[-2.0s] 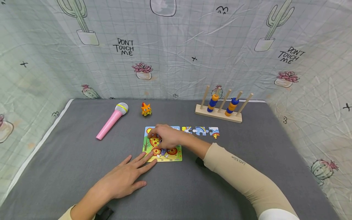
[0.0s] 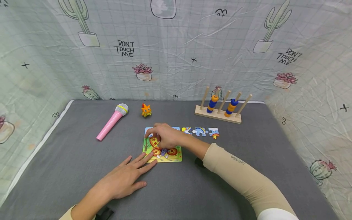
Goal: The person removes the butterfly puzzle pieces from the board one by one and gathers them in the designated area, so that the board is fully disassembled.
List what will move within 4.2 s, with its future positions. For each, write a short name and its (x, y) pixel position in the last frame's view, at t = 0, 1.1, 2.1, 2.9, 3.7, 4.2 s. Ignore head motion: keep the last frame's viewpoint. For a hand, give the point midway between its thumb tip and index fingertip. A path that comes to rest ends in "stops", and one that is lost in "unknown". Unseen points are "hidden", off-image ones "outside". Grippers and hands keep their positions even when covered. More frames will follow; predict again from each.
puzzle piece with yellow wing and green tree: (153, 142) (153, 142) (178, 141) (188, 144) stops
right hand: (151, 143) (152, 142) (176, 140) (187, 143) stops

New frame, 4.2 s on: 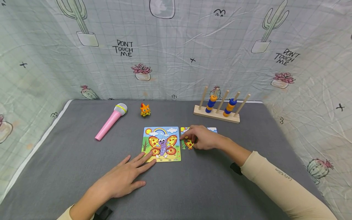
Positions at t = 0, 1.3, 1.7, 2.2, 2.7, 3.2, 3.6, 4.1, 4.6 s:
right hand: (186, 143) (162, 141) (161, 142) (160, 142) (160, 143) (158, 144) (160, 144) (162, 143) (167, 142)

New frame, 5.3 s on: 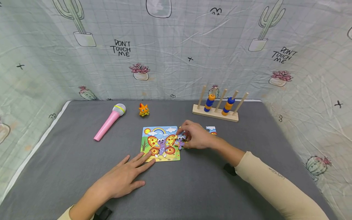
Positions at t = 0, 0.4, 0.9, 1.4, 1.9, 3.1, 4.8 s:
puzzle piece with purple butterfly face: (181, 141) (190, 141) (198, 143) (200, 143) (201, 144) hidden hidden
right hand: (179, 141) (187, 141) (196, 142) (198, 144) (198, 144) (179, 140) (169, 144)

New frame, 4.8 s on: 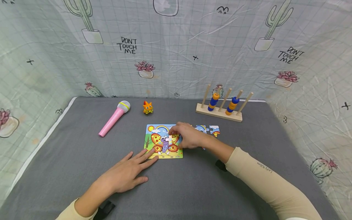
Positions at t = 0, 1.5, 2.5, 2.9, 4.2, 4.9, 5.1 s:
puzzle piece with yellow spotted wing: (174, 139) (174, 139) (176, 137) (180, 136) (199, 138) (211, 139) (213, 140)
right hand: (172, 142) (172, 141) (176, 139) (180, 137) (197, 139) (211, 140) (212, 141)

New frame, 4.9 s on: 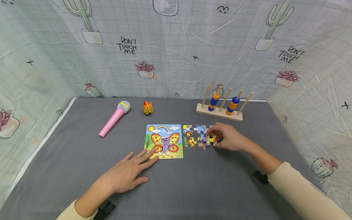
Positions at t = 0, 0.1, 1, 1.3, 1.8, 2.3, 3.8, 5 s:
right hand: (211, 140) (212, 141) (216, 143) (216, 143) (216, 143) (213, 142) (156, 147) (154, 149)

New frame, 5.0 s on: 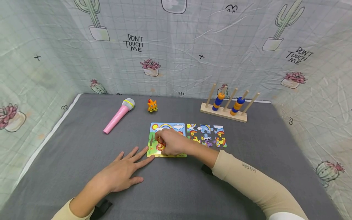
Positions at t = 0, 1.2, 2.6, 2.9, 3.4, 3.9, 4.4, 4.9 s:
green corner puzzle piece with orange wing: (157, 149) (157, 147) (173, 146) (180, 147) (190, 150) (194, 154) stops
right hand: (158, 147) (156, 147) (174, 147) (181, 147) (191, 151) (195, 154) (195, 156) (195, 157)

